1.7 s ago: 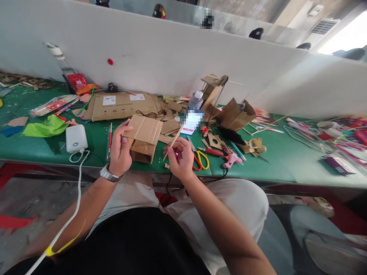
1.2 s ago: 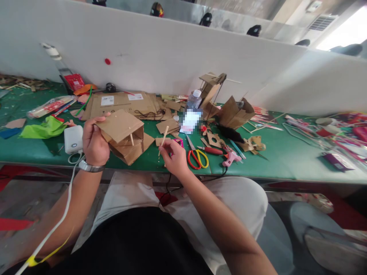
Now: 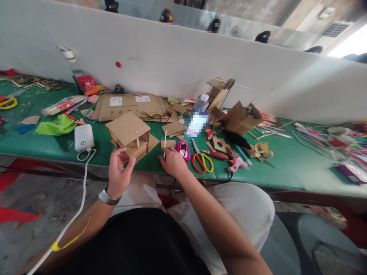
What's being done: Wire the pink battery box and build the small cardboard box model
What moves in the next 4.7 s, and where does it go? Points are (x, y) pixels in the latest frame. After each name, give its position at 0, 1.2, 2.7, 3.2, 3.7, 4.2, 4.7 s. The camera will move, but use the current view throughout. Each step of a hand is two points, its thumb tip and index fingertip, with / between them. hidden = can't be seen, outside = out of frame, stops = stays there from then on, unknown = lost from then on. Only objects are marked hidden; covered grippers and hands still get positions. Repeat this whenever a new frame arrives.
small cardboard box model: (132, 136) (133, 144) (144, 141) (146, 143) (146, 143) stops
thin wooden stick: (165, 143) (159, 134) hidden hidden hidden hidden hidden
red-handled craft knife: (217, 155) (217, 155) (164, 120) (137, 112) (136, 112) (134, 112) (126, 110)
left hand: (134, 158)/(126, 149) (125, 161)/(127, 159) (139, 153)/(140, 143) (142, 155)/(143, 145) (142, 155)/(143, 144) (118, 144)/(131, 140) (128, 139)/(137, 134)
right hand: (161, 156)/(161, 148) (188, 144)/(182, 142) (174, 121)/(182, 110) (158, 112)/(157, 108) (157, 111)/(156, 108) (153, 113)/(155, 108) (147, 113)/(146, 108)

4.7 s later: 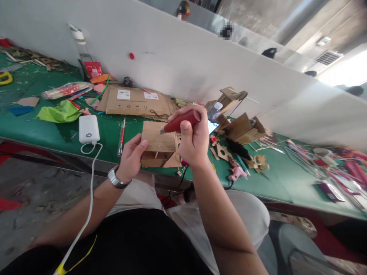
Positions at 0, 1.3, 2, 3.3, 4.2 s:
small cardboard box model: (159, 144) (158, 144) (158, 144) (157, 144) (146, 140)
right hand: (186, 122)/(179, 114) (177, 123)/(174, 114) (180, 120)/(178, 111) (163, 119)/(173, 101) unknown

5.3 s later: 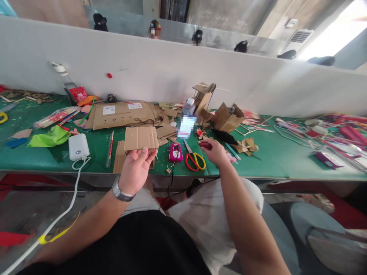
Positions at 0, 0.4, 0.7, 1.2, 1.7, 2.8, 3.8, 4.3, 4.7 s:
small cardboard box model: (139, 144) (141, 146) (141, 146) (140, 146) (136, 144) (125, 154) (146, 152) (149, 153) (150, 153)
red-handled craft knife: (205, 145) (205, 146) (205, 144) (206, 143) (206, 143) (205, 144) (163, 125) (173, 128) (174, 128)
left hand: (148, 147)/(148, 145) (136, 169)/(140, 168) (127, 160)/(114, 143) (133, 152)/(125, 125) (137, 175)/(116, 128) (125, 178)/(100, 150) (138, 168)/(132, 134) (139, 164)/(136, 132) (141, 165)/(138, 133)
right hand: (202, 148)/(200, 142) (201, 150)/(198, 145) (201, 147)/(199, 143) (201, 144)/(201, 142) (201, 144)/(200, 142) (200, 144)/(200, 142) (167, 125)/(157, 125) (176, 126)/(164, 124) (175, 127)/(163, 127)

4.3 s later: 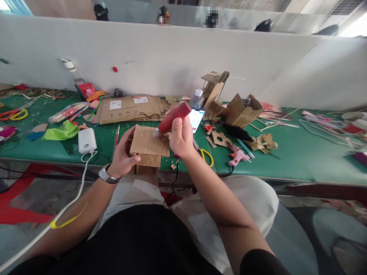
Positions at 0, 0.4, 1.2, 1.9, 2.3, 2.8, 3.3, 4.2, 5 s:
small cardboard box model: (150, 147) (151, 148) (151, 148) (152, 148) (151, 147) (149, 147) (140, 144) (142, 143) (144, 144)
thin wooden stick: (159, 149) (159, 149) (159, 149) (159, 149) (159, 149) (159, 149) (159, 149) (158, 144) (157, 77)
red-handled craft knife: (173, 119) (173, 120) (173, 121) (172, 123) (170, 124) (167, 126) (214, 115) (202, 144) (202, 144)
left hand: (139, 159)/(138, 126) (141, 160)/(140, 126) (141, 159)/(141, 127) (142, 159)/(142, 127) (143, 158)/(141, 128) (139, 159)/(137, 127) (135, 152)/(125, 125) (130, 143)/(142, 131) (128, 146)/(141, 136)
right hand: (178, 118)/(166, 117) (176, 120)/(165, 120) (176, 121)/(164, 119) (168, 129)/(161, 130) (162, 132)/(160, 130) (161, 134)/(157, 130) (208, 115)/(208, 117) (162, 144)/(162, 144) (163, 111)/(160, 118)

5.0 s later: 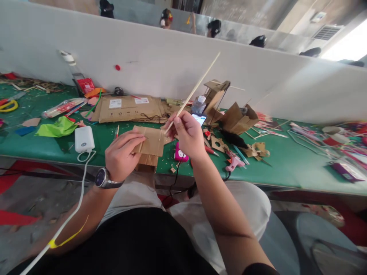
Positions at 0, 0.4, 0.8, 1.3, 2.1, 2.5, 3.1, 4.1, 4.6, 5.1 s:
thin wooden stick: (192, 93) (153, 97) (148, 97) (139, 98) (146, 104) (134, 103) (135, 111) (137, 124) (138, 133) (138, 136)
right hand: (172, 117)/(168, 123) (148, 123)/(149, 125) (146, 128)/(148, 129) (144, 130)/(148, 134) (146, 131)/(151, 136) (143, 133)/(144, 130) (149, 125)/(142, 85) (148, 128)/(137, 112) (147, 128)/(141, 127) (146, 132)/(142, 133)

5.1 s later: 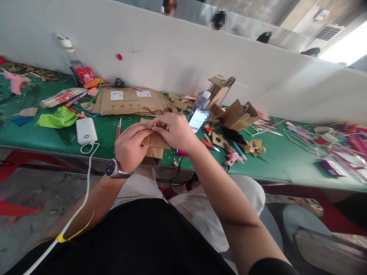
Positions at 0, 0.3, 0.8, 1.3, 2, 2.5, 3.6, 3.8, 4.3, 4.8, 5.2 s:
small cardboard box model: (155, 144) (157, 141) (157, 140) (155, 140) (146, 133) (151, 131) (146, 128) stops
thin wooden stick: (153, 128) (159, 115) (164, 95) (165, 116) (165, 128) stops
black handheld rotary tool: (234, 136) (234, 136) (234, 136) (234, 136) (234, 136) (234, 136) (162, 173) (157, 181) (160, 188) stops
left hand: (143, 138)/(155, 132) (140, 140)/(156, 133) (140, 140)/(156, 132) (141, 140)/(156, 130) (131, 128)/(143, 118) (139, 127)/(150, 116) (164, 173)/(165, 162) (163, 180)/(164, 171) (164, 184)/(169, 183) (163, 177)/(169, 180) (165, 180)/(171, 182)
right hand: (155, 125)/(151, 126) (161, 100)/(158, 100) (155, 103)/(156, 100) unknown

